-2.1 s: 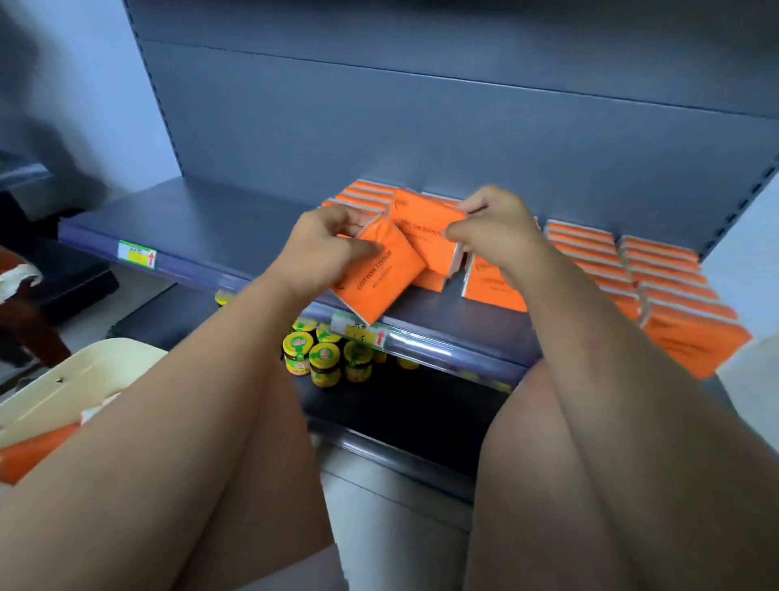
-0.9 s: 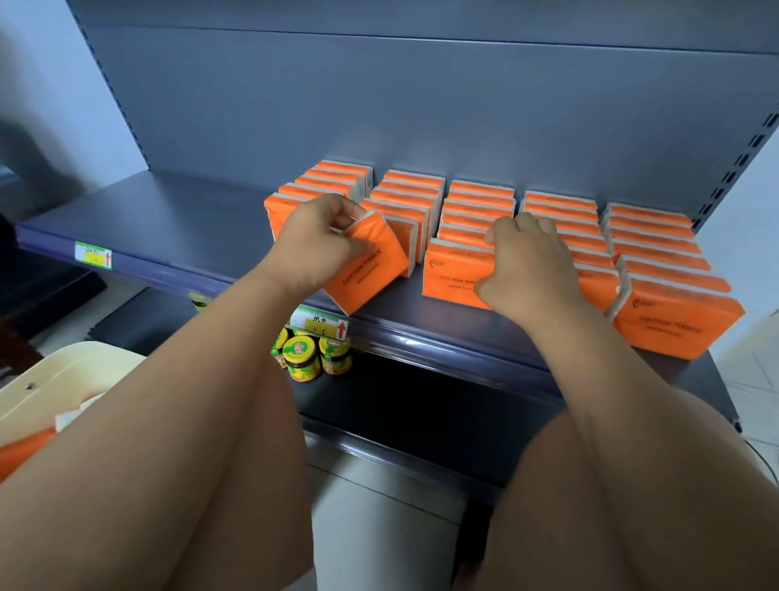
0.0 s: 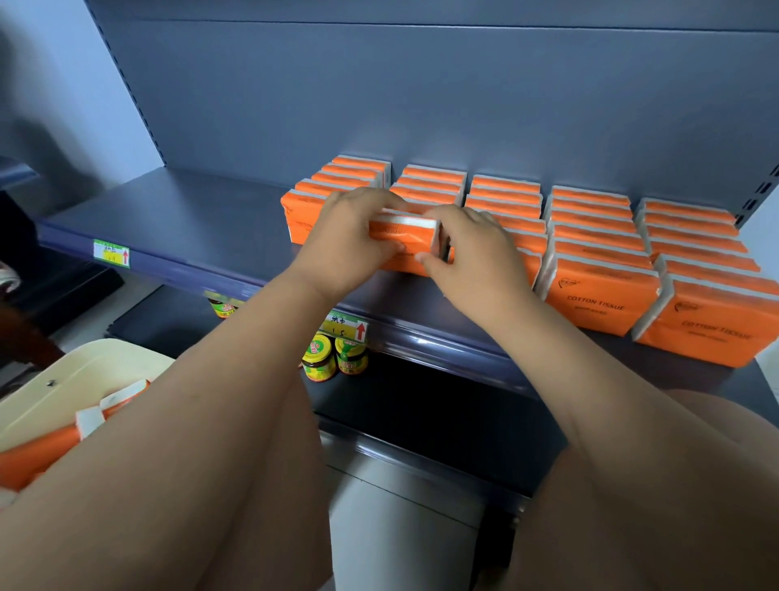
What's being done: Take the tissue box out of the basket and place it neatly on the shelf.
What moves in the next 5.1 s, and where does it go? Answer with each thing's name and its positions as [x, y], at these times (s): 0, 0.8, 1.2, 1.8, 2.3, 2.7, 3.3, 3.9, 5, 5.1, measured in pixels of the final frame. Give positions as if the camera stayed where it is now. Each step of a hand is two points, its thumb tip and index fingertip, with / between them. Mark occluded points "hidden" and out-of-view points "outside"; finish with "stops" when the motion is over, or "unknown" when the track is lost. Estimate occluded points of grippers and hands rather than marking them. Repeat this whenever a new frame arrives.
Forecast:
orange tissue pack: [517, 262] [469, 289] [480, 274] [509, 270] stops
orange tissue pack: [402, 241] [403, 243] [394, 240] [384, 254] [389, 254] stops
orange tissue pack: hidden hidden hidden hidden hidden hidden hidden [124, 445] [129, 384] [110, 346]
orange tissue pack: hidden hidden hidden hidden hidden hidden hidden [70, 516] [57, 441] [42, 401]
left hand: [398, 250]/[406, 212] [390, 242]/[377, 218] [384, 233]/[371, 213] [377, 248]/[367, 219] [360, 243]/[358, 215] [374, 222]/[354, 210] [61, 339]/[17, 307] [56, 457]/[30, 447] [57, 439]/[25, 439] [44, 401]/[28, 403]
right hand: [422, 256]/[427, 222] [436, 260]/[446, 199] [492, 273]/[471, 233] [419, 266]/[417, 239] [425, 258]/[430, 244] [409, 254]/[424, 229] [77, 301]/[121, 272] [105, 412]/[119, 399] [134, 370]/[140, 359] [128, 333]/[134, 332]

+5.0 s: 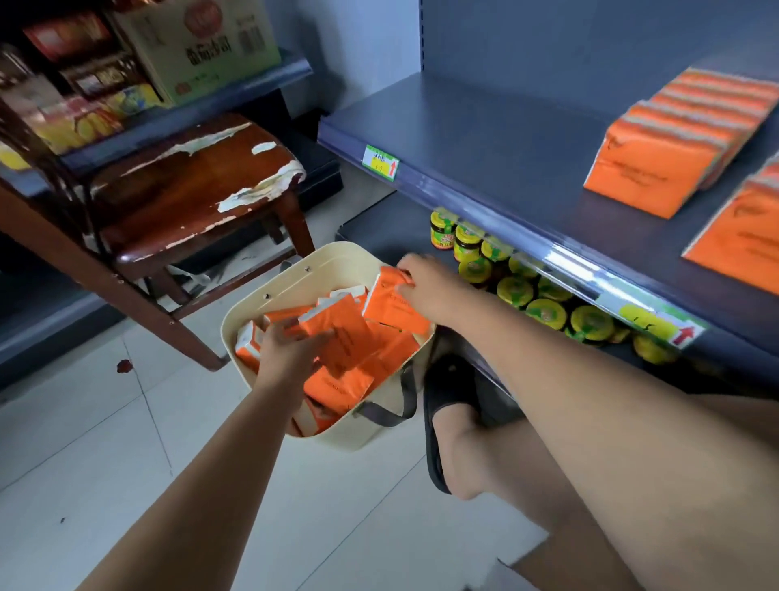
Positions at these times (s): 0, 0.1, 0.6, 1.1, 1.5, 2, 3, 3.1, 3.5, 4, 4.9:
orange tissue pack: [396, 301] [404, 265] [682, 103] [687, 120] [635, 158] [656, 180] [680, 143] stops
orange tissue pack: [337, 331] [343, 297] [544, 105] [593, 111] [593, 100] [574, 121] [651, 191] [649, 191] [639, 203] [634, 202] [625, 199]
left hand: [333, 328]/[309, 317] [337, 296]/[321, 291] [541, 83]/[480, 84] [570, 95]/[549, 76] [589, 76]/[561, 43] [567, 99]/[572, 56] [647, 133]/[609, 164] [638, 141]/[605, 164] [634, 149]/[595, 166] [573, 114]/[501, 124] [323, 342]/[300, 340]
right hand: [395, 286]/[398, 276] [407, 252]/[416, 253] [711, 63]/[721, 67] [690, 86]/[709, 78] [643, 136]/[648, 122] [648, 131]/[656, 78] [690, 193]/[696, 165] [699, 198]/[690, 166] [708, 195]/[682, 179] [605, 126]/[607, 117] [368, 328]/[386, 322]

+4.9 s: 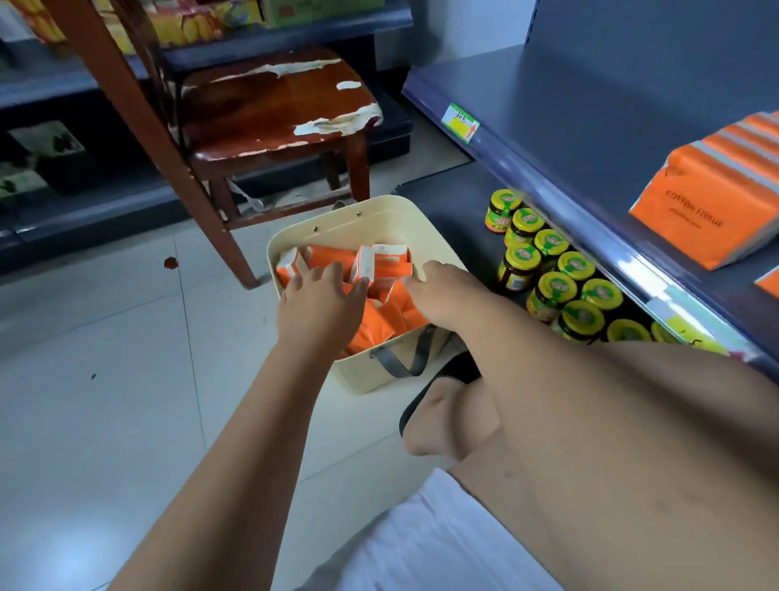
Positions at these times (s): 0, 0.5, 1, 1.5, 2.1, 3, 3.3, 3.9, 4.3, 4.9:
orange tissue pack: [371, 324] [367, 318] [366, 324] [356, 256] [516, 105] outside outside outside outside outside
orange tissue pack: [408, 302] [400, 286] [414, 290] [408, 221] [640, 118] outside outside outside outside outside
left hand: [364, 274]/[341, 270] [361, 315]/[345, 296] [355, 319]/[350, 297] [349, 257]/[341, 245] [486, 111]/[471, 111] outside outside outside outside outside
right hand: [408, 273]/[425, 276] [399, 306]/[397, 306] [377, 308]/[378, 301] [411, 230]/[430, 228] [609, 157]/[679, 75] outside outside outside outside outside

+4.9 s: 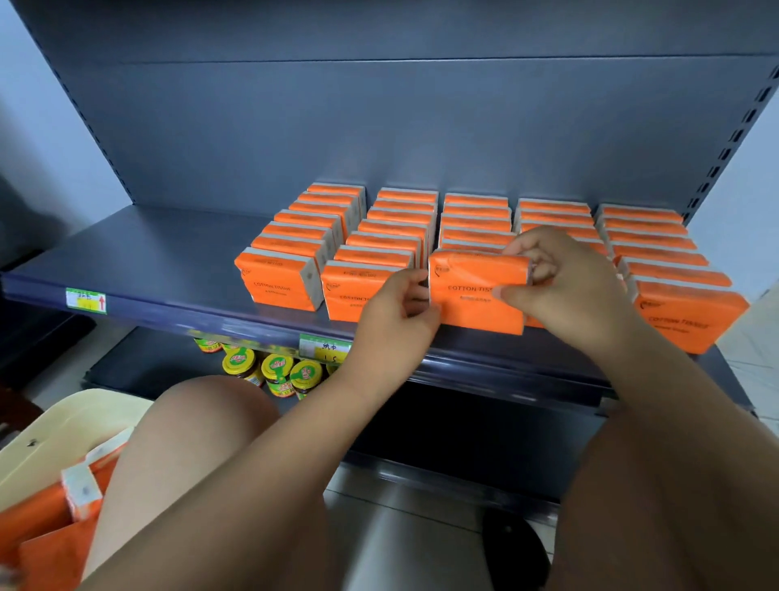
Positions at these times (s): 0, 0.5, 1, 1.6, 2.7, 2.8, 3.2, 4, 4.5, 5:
orange tissue pack: [478, 291] [479, 308] [475, 308] [473, 315] stops
orange tissue pack: hidden hidden hidden hidden outside [14, 557] [32, 555] outside [180, 259] [507, 271]
orange tissue pack: hidden hidden hidden hidden [129, 492] [134, 491] [149, 498] [85, 350] [350, 241] [579, 264]
left hand: [431, 309]/[435, 279] [454, 320]/[446, 298] [440, 339]/[430, 318] [126, 367]/[64, 304] [57, 544]/[43, 534] [60, 545]/[49, 521] [71, 536]/[58, 532] outside [167, 271]/[127, 193] [429, 253]/[417, 216]
right hand: [501, 291]/[504, 258] [496, 314]/[503, 282] [477, 305]/[485, 254] [148, 308]/[176, 255] [117, 472]/[103, 478] [123, 474]/[112, 482] [129, 492]/[140, 464] [69, 328]/[104, 325] [354, 219]/[365, 224] [637, 235]/[615, 239]

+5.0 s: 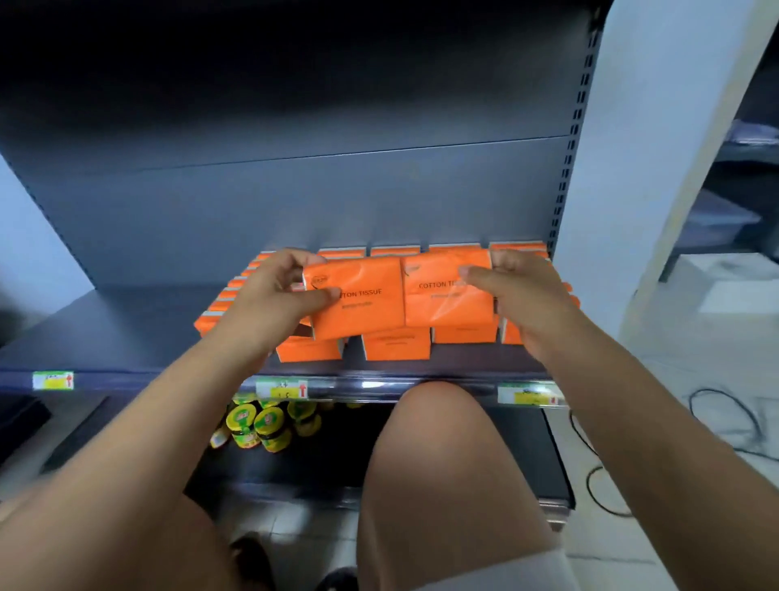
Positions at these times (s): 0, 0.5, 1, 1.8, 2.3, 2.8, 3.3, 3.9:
orange tissue pack: [397, 342] [397, 342] [397, 342] [397, 342] [397, 342] [397, 342] [382, 334] [402, 335]
orange tissue pack: [354, 296] [501, 319] [523, 338] [492, 333] [483, 329] [479, 327] [451, 318] [451, 318]
orange tissue pack: [448, 289] [555, 316] [571, 337] [550, 336] [545, 335] [546, 334] [555, 336] [555, 336]
left hand: [334, 294]/[325, 270] [449, 319]/[456, 291] [474, 340]/[479, 312] [450, 339]/[457, 308] [438, 336]/[447, 315] [446, 335]/[456, 310] [350, 338]/[349, 322] [371, 335]/[373, 313]
right hand: [456, 265]/[465, 269] [577, 300]/[576, 293] [592, 322]/[595, 317] [568, 319]/[579, 306] [570, 329]/[575, 305] [573, 338]/[578, 302] [458, 331]/[454, 299] [423, 336]/[418, 305]

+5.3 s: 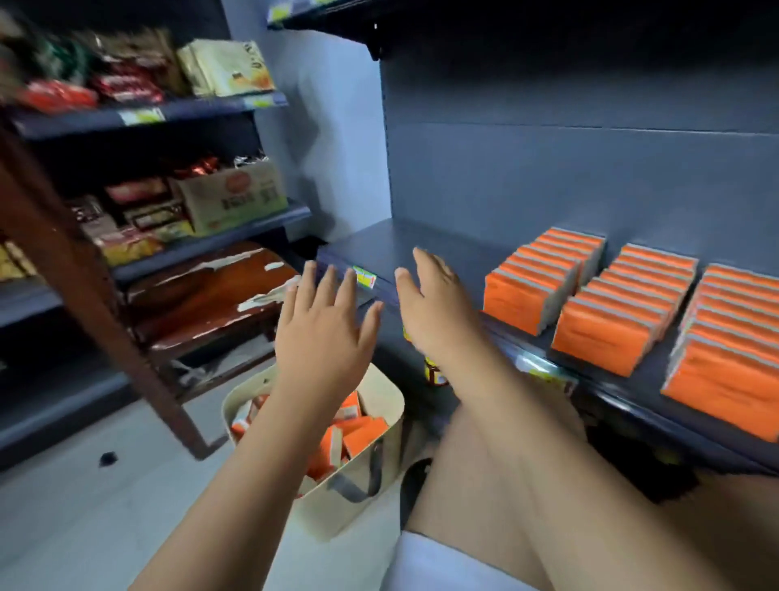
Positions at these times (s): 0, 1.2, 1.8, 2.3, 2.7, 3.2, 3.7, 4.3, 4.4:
orange tissue pack: [326, 451] [319, 460] [294, 391] [330, 313] [493, 269] [731, 320] outside outside outside
orange tissue pack: [365, 436] [361, 464] [337, 373] [390, 279] [591, 267] outside outside outside outside
left hand: [374, 302]/[345, 275] [326, 459]/[347, 418] [281, 373]/[278, 386] [308, 321]/[314, 328] [451, 273]/[455, 277] [651, 310]/[663, 309] outside outside outside
right hand: [403, 270]/[420, 250] [344, 455]/[342, 448] [347, 367]/[349, 358] [413, 292]/[416, 288] [609, 286]/[615, 279] outside outside outside outside

